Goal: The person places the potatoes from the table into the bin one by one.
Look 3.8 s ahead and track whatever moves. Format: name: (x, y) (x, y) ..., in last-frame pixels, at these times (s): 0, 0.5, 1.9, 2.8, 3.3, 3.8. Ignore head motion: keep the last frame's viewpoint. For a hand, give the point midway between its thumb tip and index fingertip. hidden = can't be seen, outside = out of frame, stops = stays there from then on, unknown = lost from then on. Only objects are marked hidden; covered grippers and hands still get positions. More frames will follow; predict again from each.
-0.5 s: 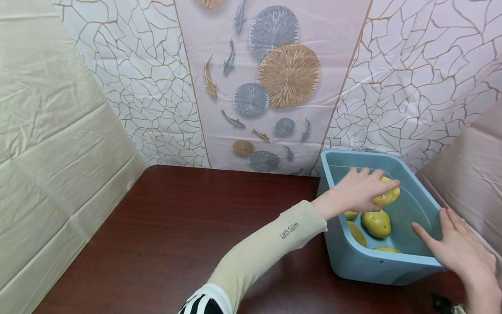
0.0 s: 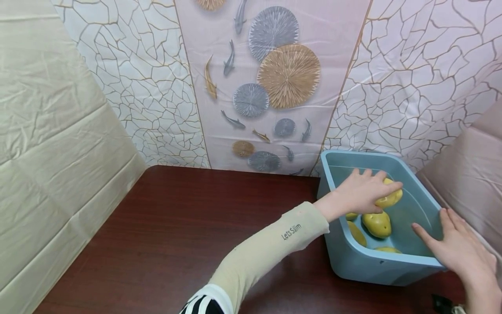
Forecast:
yellow potato: (387, 194) (369, 231) stops
left hand: (396, 200) (400, 197) (371, 196) (346, 202) (328, 211) (309, 218)

